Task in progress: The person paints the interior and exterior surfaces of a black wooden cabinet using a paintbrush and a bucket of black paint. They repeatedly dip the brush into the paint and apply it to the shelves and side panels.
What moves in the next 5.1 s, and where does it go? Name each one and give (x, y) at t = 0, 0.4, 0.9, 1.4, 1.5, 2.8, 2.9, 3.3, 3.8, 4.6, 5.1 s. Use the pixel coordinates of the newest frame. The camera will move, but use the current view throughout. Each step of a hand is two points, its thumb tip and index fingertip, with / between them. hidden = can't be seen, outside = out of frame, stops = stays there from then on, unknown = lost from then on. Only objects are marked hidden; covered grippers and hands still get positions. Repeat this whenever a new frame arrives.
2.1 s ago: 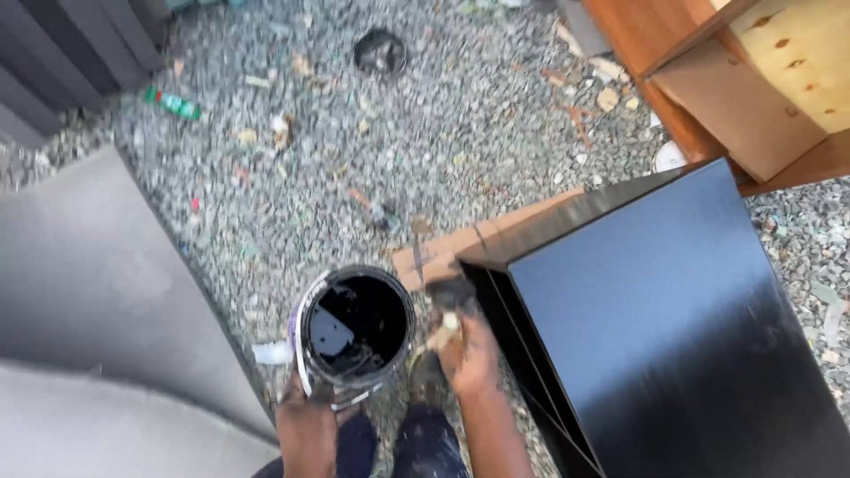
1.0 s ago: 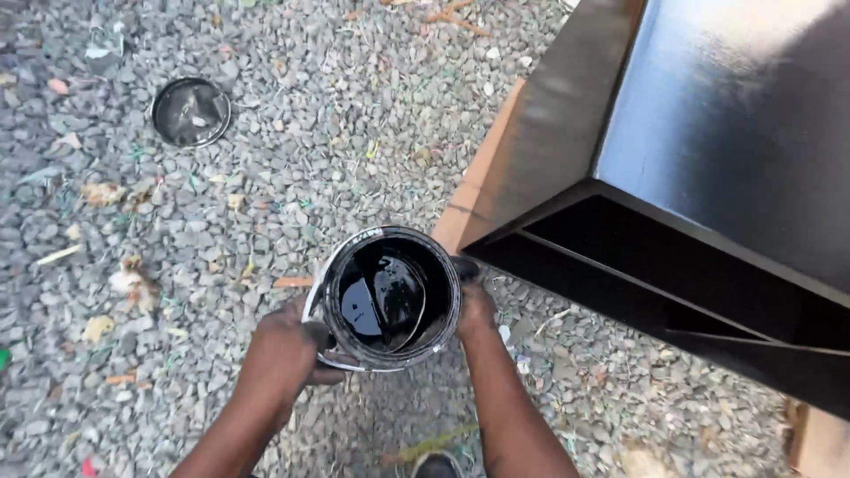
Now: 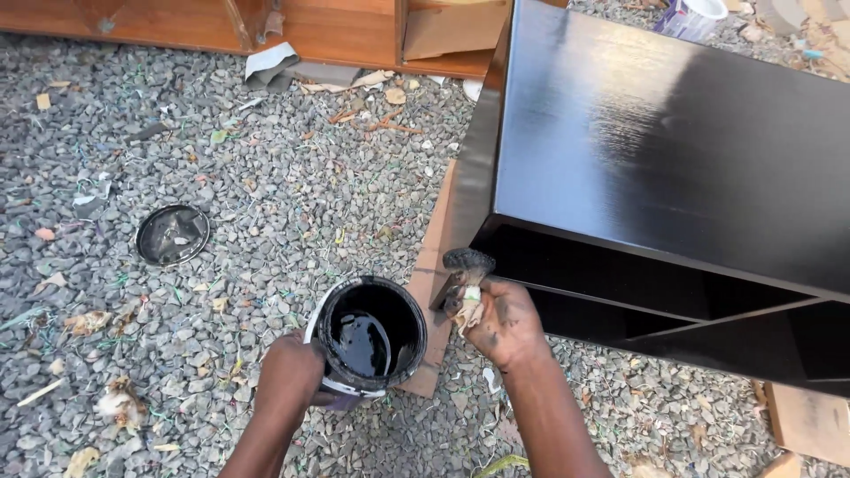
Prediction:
purple bucket of black paint: (368, 336) (400, 367) (409, 378) (485, 405) (486, 406) (593, 397) (591, 395) (572, 405) (607, 395) (563, 400) (508, 405)
black paint-soaked sponge applicator: (467, 274) (554, 262) (481, 272) (537, 349) (533, 343) (671, 367) (663, 371) (636, 351) (717, 336) (685, 333) (531, 348)
left hand: (319, 352)/(310, 343) (348, 368)/(344, 351) (354, 363)/(365, 374) (442, 374)/(446, 388) (438, 375)/(440, 384) (545, 397)/(547, 387) (546, 402)/(542, 390) (529, 413)/(507, 376) (558, 404)/(557, 371) (519, 415)/(513, 380) (459, 403)/(477, 389)
right hand: (475, 284)/(468, 275) (572, 262)/(562, 251) (480, 291)/(483, 264) (545, 347)/(550, 345) (532, 345)/(540, 347) (682, 367)/(691, 368) (667, 374)/(662, 365) (649, 361)/(647, 352) (737, 348)/(728, 336) (692, 340)/(699, 339) (536, 344)/(533, 336)

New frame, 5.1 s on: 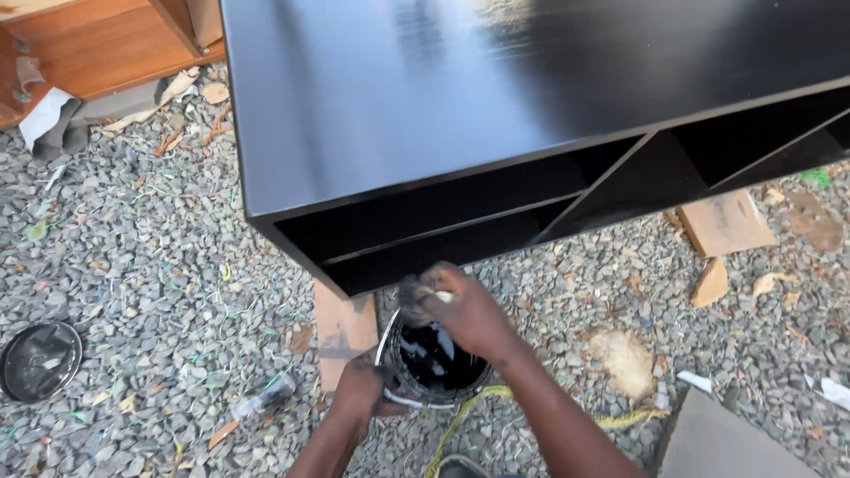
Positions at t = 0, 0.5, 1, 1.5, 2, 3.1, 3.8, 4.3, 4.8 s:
purple bucket of black paint: (436, 356) (475, 347) (485, 364) (490, 357) (478, 356) (506, 380) (495, 367) (520, 373) (551, 339)
black paint-soaked sponge applicator: (418, 300) (480, 361) (471, 355) (471, 354) (482, 371) (500, 405) (538, 445) (554, 433) (607, 396)
left hand: (386, 380)/(402, 356) (426, 367)/(436, 376) (427, 377)/(431, 348) (429, 377)/(433, 345) (427, 377)/(429, 345) (455, 381)/(455, 360) (440, 378)/(442, 365) (473, 382)/(468, 373) (503, 354)/(498, 341)
right hand: (417, 295)/(419, 285) (486, 373)/(478, 343) (479, 355)/(477, 361) (486, 358)/(487, 374) (482, 350)/(481, 342) (498, 400)/(499, 397) (536, 424)/(530, 414) (545, 447)/(552, 437) (610, 395)/(598, 392)

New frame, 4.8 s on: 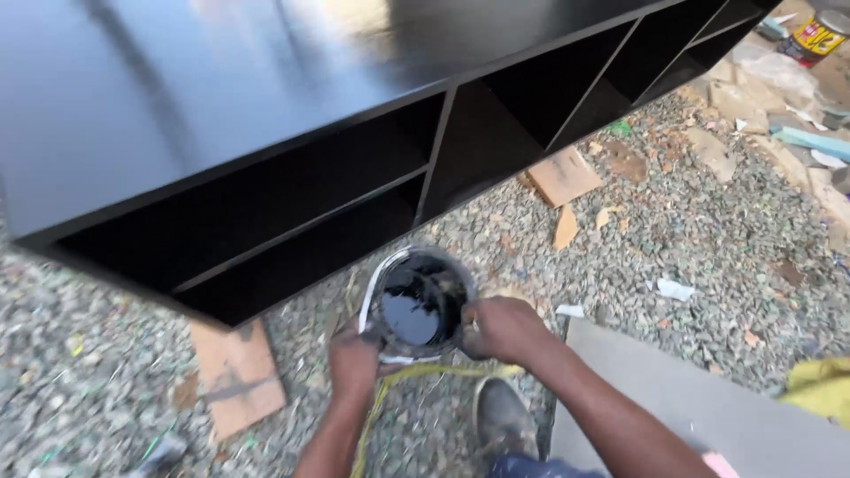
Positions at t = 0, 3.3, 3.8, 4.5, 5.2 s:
purple bucket of black paint: (420, 304) (420, 283) (397, 293) (372, 406) outside
black paint-soaked sponge applicator: (473, 337) (461, 193) (408, 239) (492, 296) hidden
left hand: (378, 330)/(375, 321) (381, 307)/(364, 286) (363, 330)/(353, 300) outside/(319, 472) unknown
right hand: (473, 335)/(467, 338) (460, 191)/(457, 189) (405, 235)/(406, 240) (505, 283)/(491, 283) unknown

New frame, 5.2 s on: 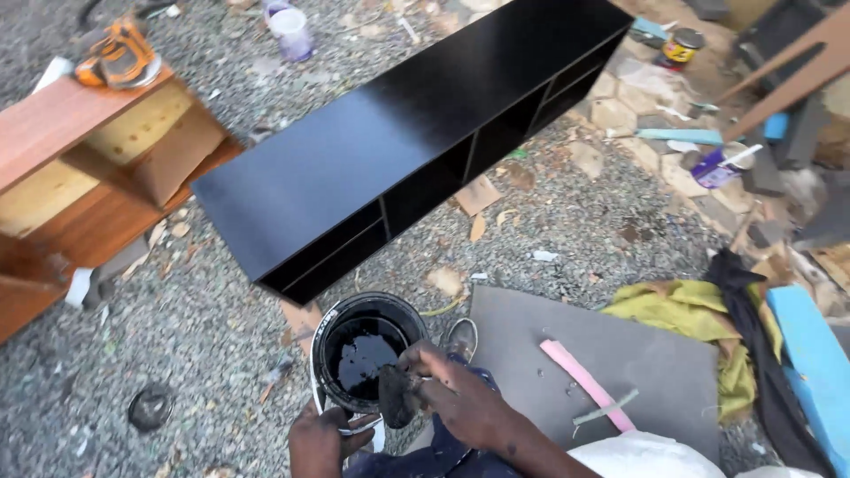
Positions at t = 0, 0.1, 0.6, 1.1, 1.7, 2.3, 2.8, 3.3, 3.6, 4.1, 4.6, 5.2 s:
purple bucket of black paint: (369, 353) (383, 342) (450, 250) (572, 170) (672, 112) (731, 39) (741, 24) (804, 3) outside outside outside outside
black paint-soaked sponge applicator: (398, 393) (419, 370) (524, 232) (628, 203) (724, 107) (766, 3) (779, 16) outside (804, 11) (755, 45) (791, 29) (798, 46)
left hand: (370, 431)/(341, 430) (380, 416)/(354, 411) (440, 317)/(420, 316) (544, 199)/(543, 196) (637, 113)/(626, 113) (684, 40)/(667, 39) (707, 30)/(685, 34) (784, 28)/(770, 33) (802, 22)/(764, 21) (810, 19)/(774, 23) outside/(791, 2) (823, 8)/(778, 18)
right hand: (416, 377)/(399, 370) (426, 351)/(422, 352) (527, 227)/(521, 219) (649, 192)/(640, 202) (741, 99)/(726, 102) outside/(773, 10) (798, 10)/(789, 16) outside (821, 10)/(796, 10) (766, 39)/(768, 48) (798, 16)/(773, 27) (800, 26)/(780, 40)

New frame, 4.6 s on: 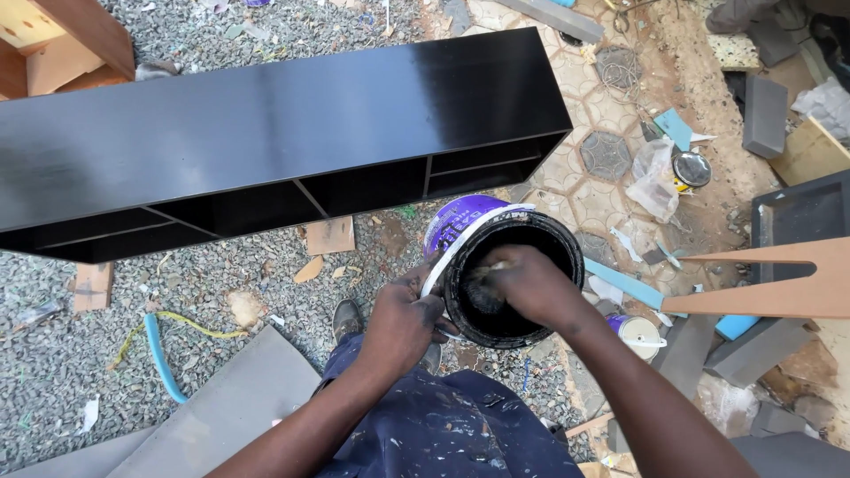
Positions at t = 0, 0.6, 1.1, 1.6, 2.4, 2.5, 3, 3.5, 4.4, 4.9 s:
purple bucket of black paint: (505, 271) (495, 274) (497, 278) (489, 270) (497, 272) (499, 274) (495, 274) (489, 276) (487, 275) (482, 216)
black paint-soaked sponge applicator: (485, 288) (487, 314) (501, 305) (507, 314) (506, 317) (507, 326) (497, 300) (527, 324) (487, 323) (500, 263)
left hand: (439, 303)/(441, 264) (444, 304)/(433, 273) (445, 311)/(436, 289) (445, 309)/(430, 285) (455, 309)/(436, 287) (456, 309)/(436, 283) (454, 314)/(434, 288) (453, 313)/(432, 290) (451, 302)/(444, 278) (453, 239)/(445, 220)
right hand: (490, 278)/(481, 269) (495, 291)/(485, 289) (507, 288)/(501, 284) (523, 296)/(506, 299) (509, 292)/(502, 299) (504, 301)/(499, 307) (493, 300)/(502, 298) (535, 306)/(527, 304) (492, 292)/(482, 309) (494, 236)/(489, 252)

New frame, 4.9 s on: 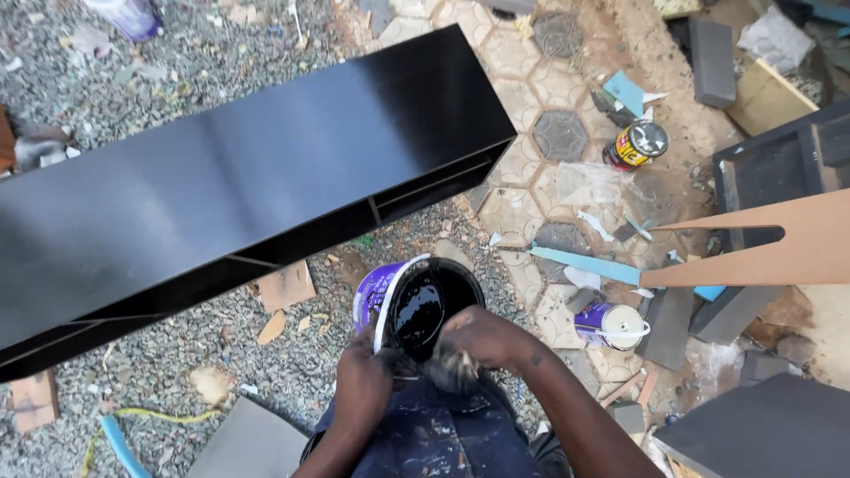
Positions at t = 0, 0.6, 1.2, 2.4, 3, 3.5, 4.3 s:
purple bucket of black paint: (422, 311) (448, 257) (430, 250) (398, 258) (386, 272) (393, 261) (395, 261)
black paint-soaked sponge applicator: (452, 369) (471, 276) (459, 212) (467, 181) (378, 237) (418, 212) (418, 201)
left hand: (392, 353)/(382, 321) (436, 291)/(421, 272) (406, 263)/(405, 256) (374, 267)/(375, 263) (357, 278)/(355, 272) (366, 267)/(364, 259) (370, 266)/(369, 258)
right hand: (439, 336)/(438, 356) (472, 266)/(471, 269) (462, 212)/(461, 206) (467, 180)/(470, 181) (378, 238)/(378, 233) (420, 214)/(419, 213) (418, 200)/(419, 196)

